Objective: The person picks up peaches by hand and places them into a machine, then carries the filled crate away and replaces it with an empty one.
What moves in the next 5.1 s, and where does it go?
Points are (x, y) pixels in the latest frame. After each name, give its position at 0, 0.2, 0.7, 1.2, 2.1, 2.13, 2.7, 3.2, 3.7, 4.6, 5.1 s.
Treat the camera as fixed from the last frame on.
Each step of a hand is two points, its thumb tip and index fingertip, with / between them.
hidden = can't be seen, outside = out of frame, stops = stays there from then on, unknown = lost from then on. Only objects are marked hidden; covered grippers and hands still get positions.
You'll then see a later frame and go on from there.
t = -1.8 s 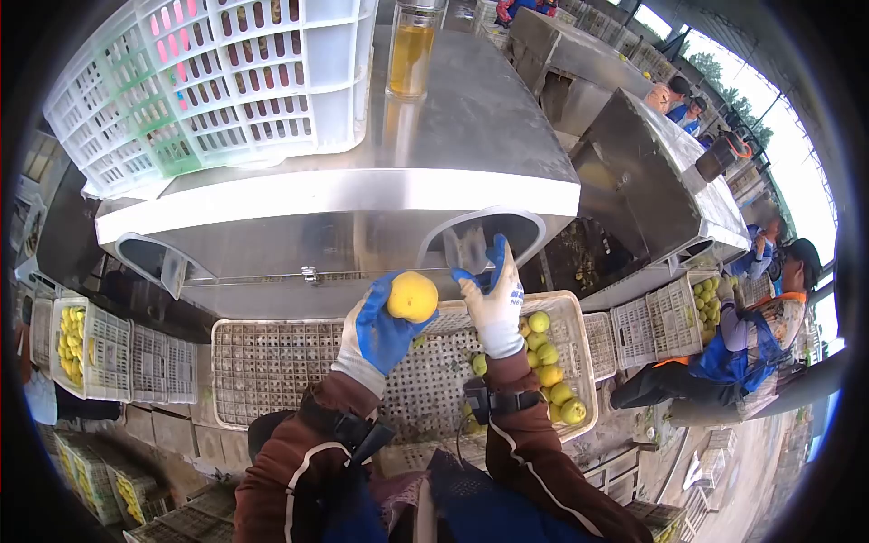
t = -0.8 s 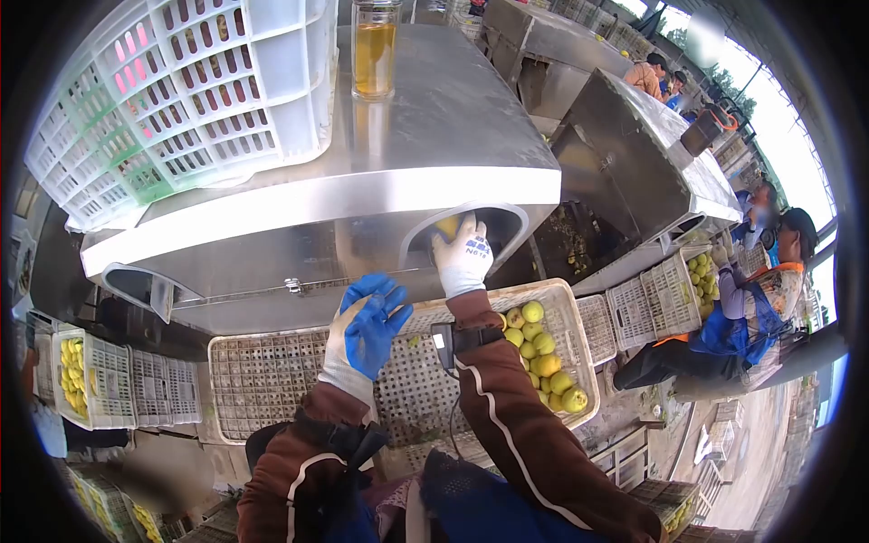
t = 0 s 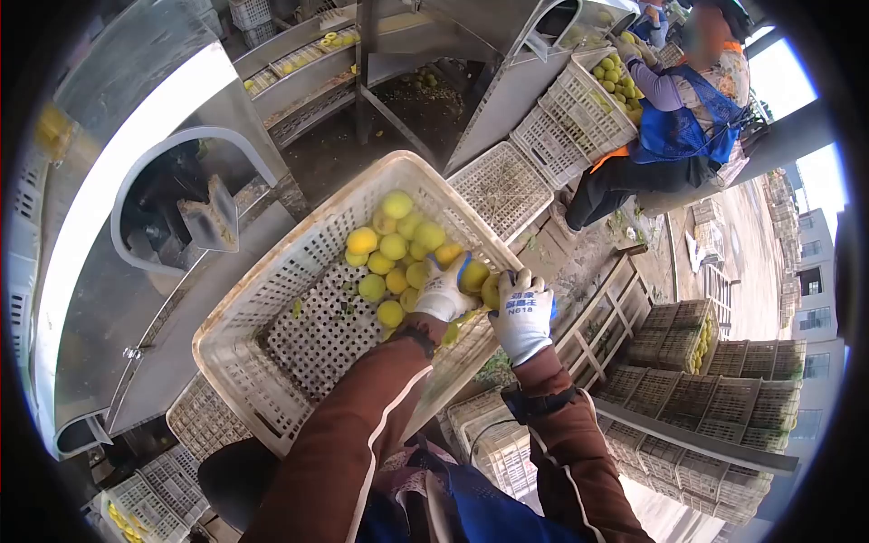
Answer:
yellow-green peach: (493, 289) (493, 289) (423, 320) (203, 229) hidden hidden hidden hidden hidden hidden hidden
yellow-green peach: hidden hidden (388, 307) (115, 369) (148, 338) (149, 334) (186, 202) hidden hidden hidden hidden
orange-yellow peach: (449, 255) (449, 253) (321, 288) (123, 348) (122, 342) (122, 342) (121, 339) (155, 320) (205, 231) hidden hidden
yellow peach: hidden hidden hidden (225, 391) (225, 391) (225, 391) (225, 391) (225, 391) (225, 391) (225, 391) (232, 365)
left hand: (480, 305)/(466, 253) (483, 297)/(468, 254) (398, 329)/(378, 288) (114, 398)/(127, 343) (146, 351)/(167, 311) (144, 348)/(163, 311) (122, 365)/(116, 341) (163, 357)/(149, 338) (116, 353)/(119, 326) (105, 380)/(103, 355) (134, 394)/(137, 375)
right hand: (497, 313)/(509, 276) (502, 300)/(509, 281) (426, 348)/(438, 292) (213, 256)/(209, 191) (164, 387)/(122, 308) (162, 375)/(126, 295) (191, 232)/(195, 169) (182, 350)/(138, 285) (217, 257)/(205, 192) (271, 350)/(254, 317) (275, 366)/(254, 329)

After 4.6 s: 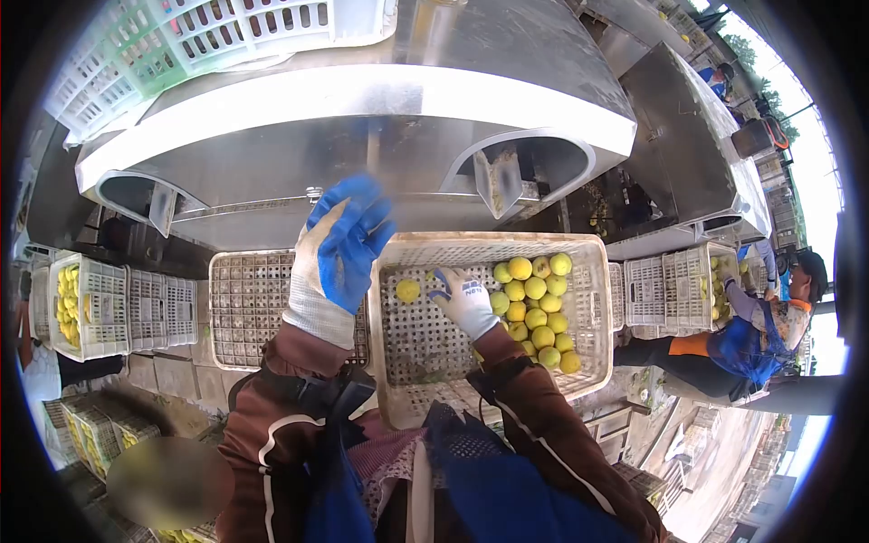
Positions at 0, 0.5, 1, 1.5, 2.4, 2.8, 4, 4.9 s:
yellow peach: (407, 291) (415, 284) (503, 264) (501, 278) hidden hidden hidden hidden
yellow-green peach: hidden hidden hidden hidden hidden (549, 356) (500, 164) hidden
left hand: (348, 204)/(358, 181) (337, 237)/(341, 223) (477, 276)/(466, 233) (477, 277)/(472, 233) (374, 259)/(355, 244) (389, 285)/(354, 256) (405, 286)/(353, 257) (404, 287)/(357, 262)
right hand: (438, 295)/(444, 262) (413, 306)/(420, 267) (479, 304)/(516, 244) (472, 296)/(509, 239) (587, 288)/(608, 260) (549, 364)/(554, 357) (494, 179)/(524, 162) (519, 373)/(525, 356)

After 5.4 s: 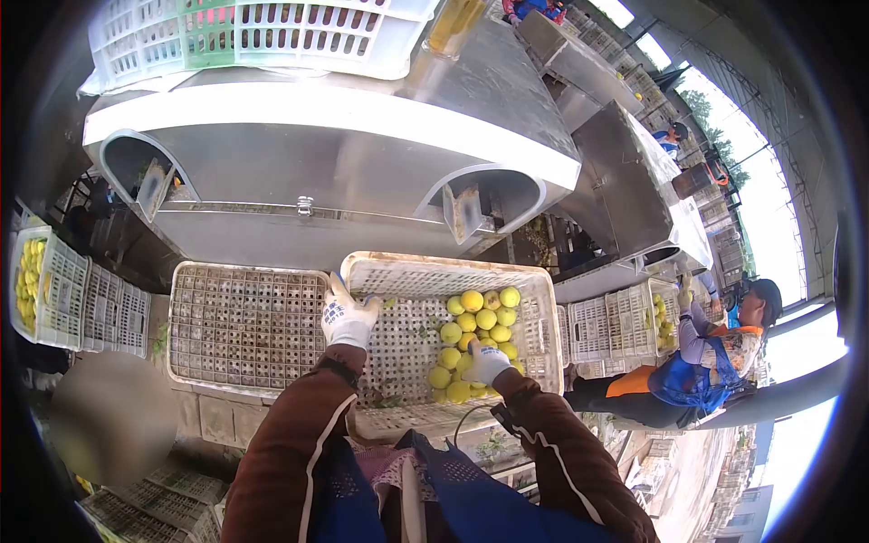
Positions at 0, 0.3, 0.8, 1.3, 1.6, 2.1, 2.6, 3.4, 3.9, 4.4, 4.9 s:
yellow-green peach: (467, 364) (471, 210) (464, 198) hidden hidden hidden hidden hidden hidden hidden hidden
yellow-green peach: hidden hidden hidden (496, 361) (490, 346) (463, 212) (467, 218) (466, 203) hidden hidden hidden
yellow-green peach: (509, 296) (509, 296) (509, 296) (509, 296) (509, 296) (509, 296) (509, 296) (509, 296) (509, 296) (508, 294) (479, 218)
right hand: (465, 377)/(475, 350) (458, 227)/(494, 195) (454, 211)/(489, 192) (501, 364)/(494, 348) (493, 369)/(485, 351) (453, 233)/(480, 195) (456, 234)/(490, 206) (460, 211)/(490, 193) (494, 329)/(511, 315) (503, 305)/(519, 286) (465, 229)/(501, 208)

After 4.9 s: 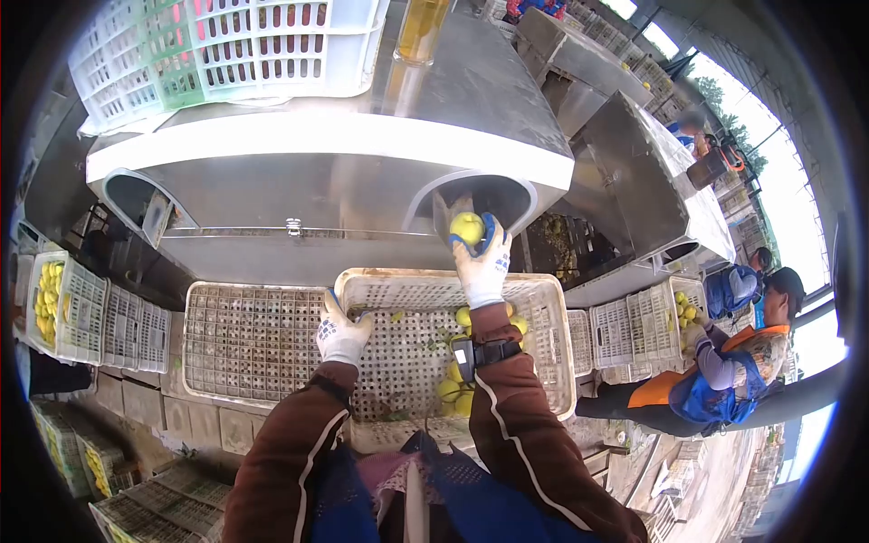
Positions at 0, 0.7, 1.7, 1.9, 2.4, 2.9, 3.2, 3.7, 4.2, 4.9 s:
yellow-green peach: (467, 228) (454, 200) hidden hidden hidden hidden hidden hidden hidden hidden
yellow-green peach: hidden hidden (480, 282) (463, 225) (454, 204) hidden hidden hidden hidden hidden
yellow-green peach: hidden hidden (456, 316) (456, 316) (456, 316) (456, 316) (454, 314) (457, 229) (468, 179) hidden
right hand: (453, 241)/(491, 216) (440, 213)/(479, 193) (465, 304)/(494, 265) (446, 244)/(484, 205) (442, 215)/(481, 198) (460, 330)/(472, 313) (442, 327)/(457, 306) (438, 243)/(477, 213) (462, 222)/(499, 189) (456, 332)/(472, 296)

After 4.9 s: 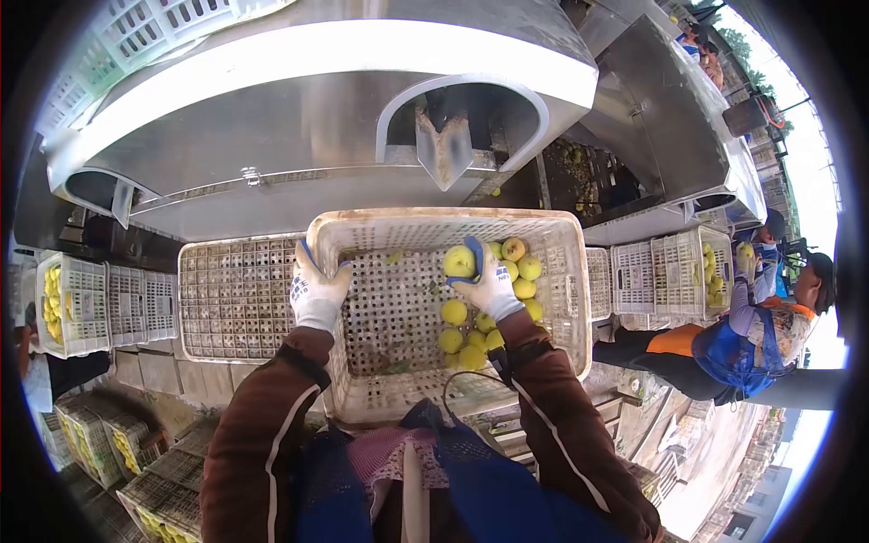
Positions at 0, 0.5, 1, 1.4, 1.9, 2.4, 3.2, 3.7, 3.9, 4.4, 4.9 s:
white plastic crate of peaches: (447, 311) (450, 314) (429, 302) (410, 324) (448, 308) (450, 312) (402, 328) (422, 321) (446, 311) stops
yellow-green peach: (460, 262) (447, 112) hidden hidden hidden hidden hidden hidden hidden hidden hidden
yellow-green peach: hidden hidden hidden (512, 268) (442, 172) (444, 148) hidden hidden hidden hidden hidden
yellow-green peach: hidden hidden hidden hidden hidden hidden hidden (457, 228) (470, 212) (445, 158) (449, 112)
left hand: (347, 267)/(296, 242) (347, 271)/(297, 242) (345, 270)/(294, 246) (340, 276)/(293, 248) (347, 271)/(296, 244) (348, 270)/(296, 242) (329, 278)/(295, 258) (342, 272)/(294, 248) (346, 270)/(297, 244) stops
right hand: (454, 280)/(473, 237) (423, 126)/(483, 110) (525, 284)/(530, 257) (508, 280)/(517, 244) (430, 202)/(466, 147) (432, 165)/(477, 129) (454, 316)/(457, 283) (457, 258)/(467, 203) (459, 243)/(491, 188) (441, 190)/(473, 138) (437, 130)/(486, 101)

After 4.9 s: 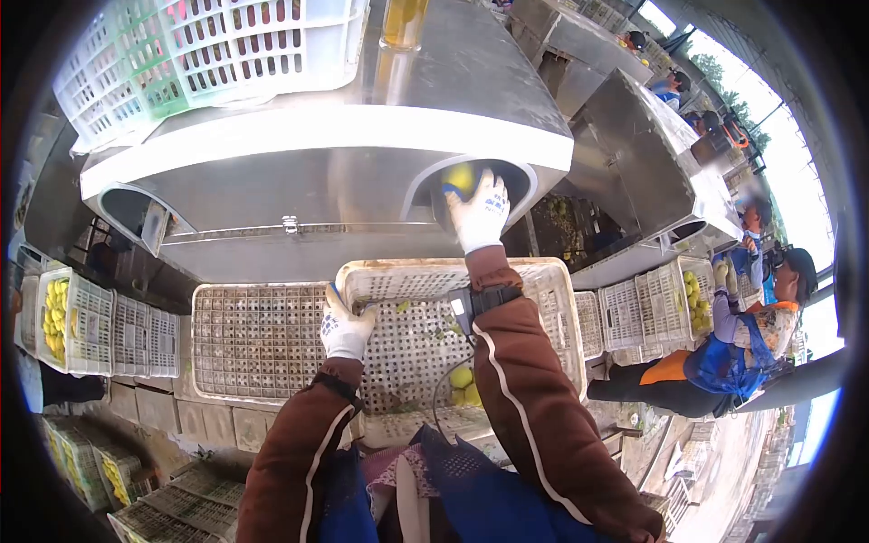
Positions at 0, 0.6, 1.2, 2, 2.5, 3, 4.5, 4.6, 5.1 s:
yellow-green peach: hidden (455, 377) (456, 217) hidden hidden hidden hidden hidden hidden
yellow-green peach: hidden hidden hidden hidden (471, 319) (465, 215) hidden hidden hidden
right hand: (449, 193)/(488, 168) (454, 388)/(456, 369) (461, 240)/(467, 196) (497, 302)/(497, 282) (472, 324)/(474, 304) (459, 229)/(490, 202) (454, 231)/(467, 191) (442, 229)/(467, 188) (444, 211)/(483, 194)

